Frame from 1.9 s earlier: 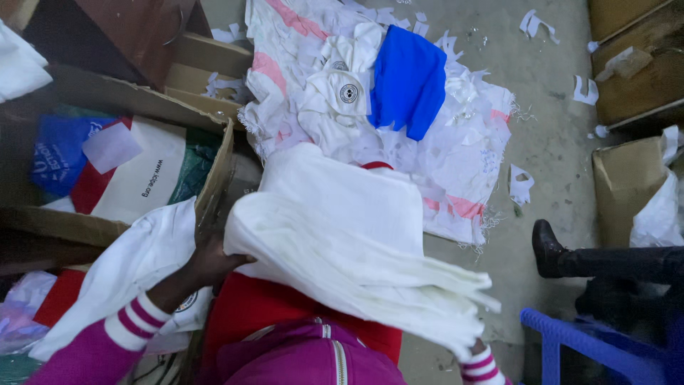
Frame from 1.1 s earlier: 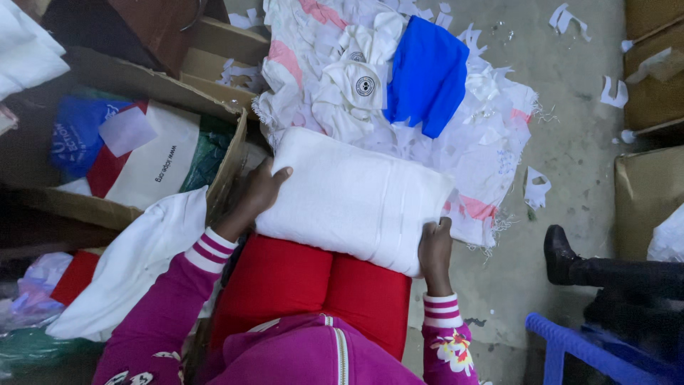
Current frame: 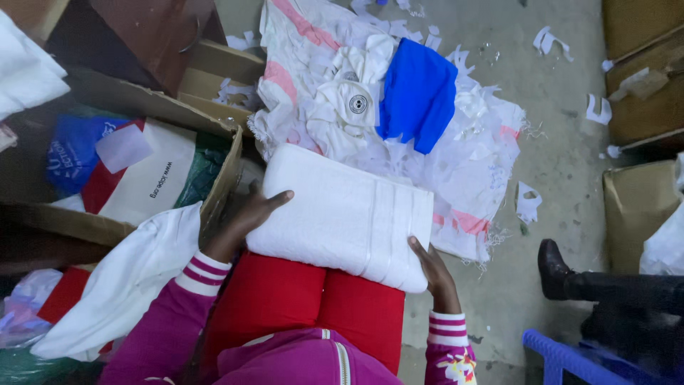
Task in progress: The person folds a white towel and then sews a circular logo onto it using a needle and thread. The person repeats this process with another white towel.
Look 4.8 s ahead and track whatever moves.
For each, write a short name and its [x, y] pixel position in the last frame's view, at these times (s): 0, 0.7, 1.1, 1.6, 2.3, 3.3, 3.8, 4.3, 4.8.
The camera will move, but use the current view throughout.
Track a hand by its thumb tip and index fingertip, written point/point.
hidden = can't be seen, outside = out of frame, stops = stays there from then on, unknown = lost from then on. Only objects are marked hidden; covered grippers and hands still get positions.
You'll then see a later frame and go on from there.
large white towel with striped border: [342, 217] [230, 174] outside outside outside outside outside outside hidden
small white towel with round logo: [128, 278] [128, 278] [128, 278] [128, 278] [120, 264] [277, 250] [288, 257] [292, 254] [296, 257]
pink thread snips: hidden outside outside outside outside outside [58, 283] [201, 289] [307, 293]
left hand: [295, 195]/[260, 185] [97, 217]/[115, 158] outside unknown
right hand: [407, 234]/[422, 234] [372, 184]/[367, 146] outside [49, 39]/[73, 52] [336, 221]/[334, 218] [358, 275]/[356, 261] [360, 261]/[350, 243] [358, 282]/[353, 271] [372, 273]/[347, 260]

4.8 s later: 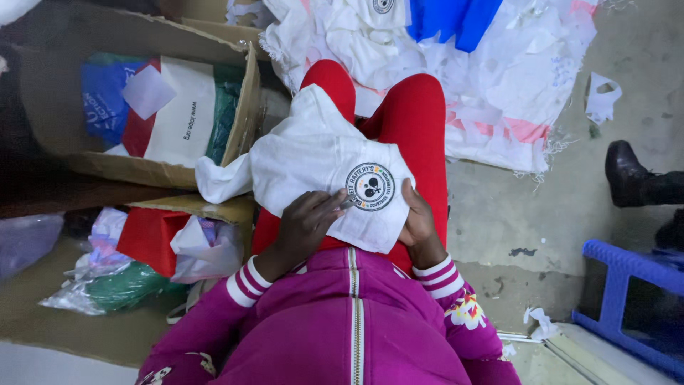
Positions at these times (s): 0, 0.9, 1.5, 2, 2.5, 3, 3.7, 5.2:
pink thread snips: [338, 209] [350, 199] [348, 199] [340, 197] [341, 199] [341, 198] [344, 197] [349, 189]
left hand: [342, 218]/[350, 197] [348, 215]/[356, 198] [345, 210]/[354, 199] [338, 208]/[347, 188] [338, 211]/[348, 191] [339, 210]/[349, 190] [342, 206]/[355, 196] [340, 200]/[357, 193]

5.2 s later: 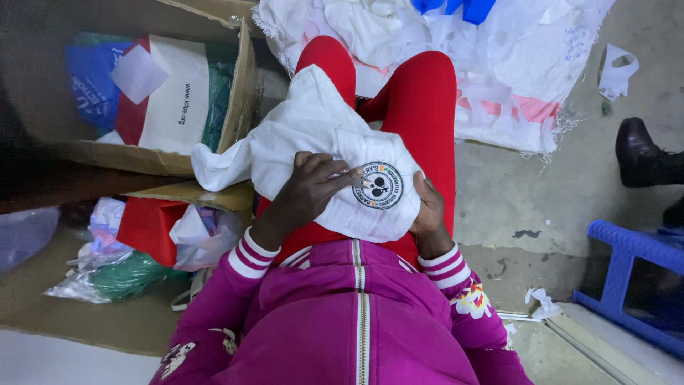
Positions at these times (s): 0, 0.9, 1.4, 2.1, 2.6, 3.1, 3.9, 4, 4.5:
left hand: [342, 188]/[359, 181] [352, 189]/[362, 170] [356, 190]/[367, 170] [355, 192]/[365, 171] [357, 186]/[370, 172] [357, 188]/[368, 171] [353, 189]/[365, 176] [354, 189]/[365, 175] [355, 188]/[365, 170]
right hand: [419, 175]/[388, 162] [410, 180]/[399, 179] [409, 176]/[398, 177] [412, 176]/[398, 171] [409, 178]/[396, 173] stops

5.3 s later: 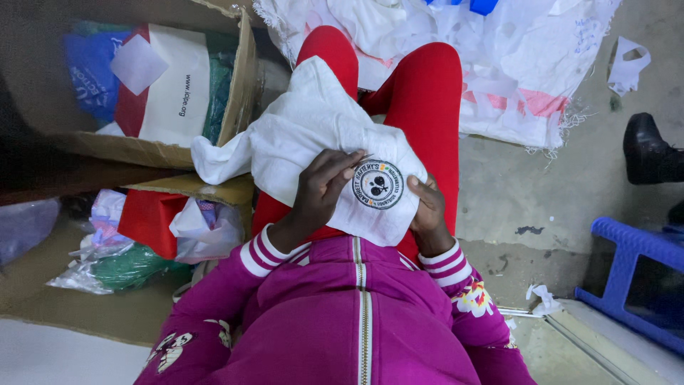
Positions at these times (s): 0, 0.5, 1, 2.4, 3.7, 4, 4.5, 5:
pink thread snips: [353, 167] [355, 170] [356, 171] [356, 168] [358, 169] [356, 171] [361, 173] [362, 177]
left hand: [353, 175]/[365, 158] [354, 184]/[367, 170] [357, 184]/[368, 163] [355, 179]/[362, 159] [360, 180]/[367, 161] [359, 181]/[366, 160] [364, 187]/[373, 172] [359, 189]/[365, 172]
right hand: [410, 178]/[394, 168] [411, 181]/[396, 171] [412, 182]/[399, 170] [411, 180]/[394, 167] [410, 184]/[396, 174] [411, 182]/[400, 174] [405, 185]/[398, 183] [411, 182]/[402, 176]

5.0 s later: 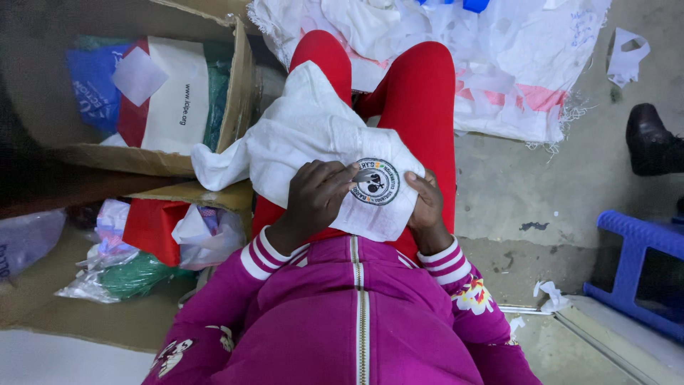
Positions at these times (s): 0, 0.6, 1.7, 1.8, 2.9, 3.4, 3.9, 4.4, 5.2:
left hand: [355, 188]/[359, 172] [352, 184]/[359, 168] [358, 185]/[365, 168] [358, 185]/[364, 167] [359, 199]/[366, 192] [361, 189]/[367, 171] [355, 194]/[360, 174] stops
right hand: [408, 180]/[398, 175] [405, 180]/[396, 176] [402, 183]/[395, 180] [403, 181]/[396, 179] [414, 159]/[394, 155] [395, 176]/[395, 154] [403, 170]/[398, 154] stops

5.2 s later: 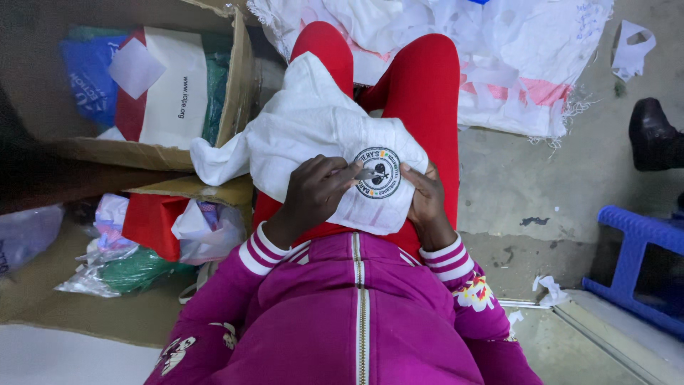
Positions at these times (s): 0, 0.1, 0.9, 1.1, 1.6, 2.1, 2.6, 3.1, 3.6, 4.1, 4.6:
pink thread snips: [359, 175] [360, 174] [363, 183] [363, 184] [364, 181] [366, 181] [369, 178] [351, 171] [351, 186] stops
left hand: [355, 185]/[363, 170] [354, 185]/[362, 169] [361, 193]/[369, 177] [360, 193]/[369, 175] [360, 188]/[372, 177] [363, 188]/[367, 183] [364, 188]/[371, 181] [361, 184]/[359, 158] [348, 198]/[357, 175] stops
right hand: [403, 169]/[397, 153] [404, 169]/[397, 153] [393, 172]/[395, 160] [391, 172]/[395, 162] [391, 172]/[396, 165] [392, 172]/[394, 161] [391, 169]/[396, 163] [378, 203]/[372, 164] [388, 177]/[387, 156] stops

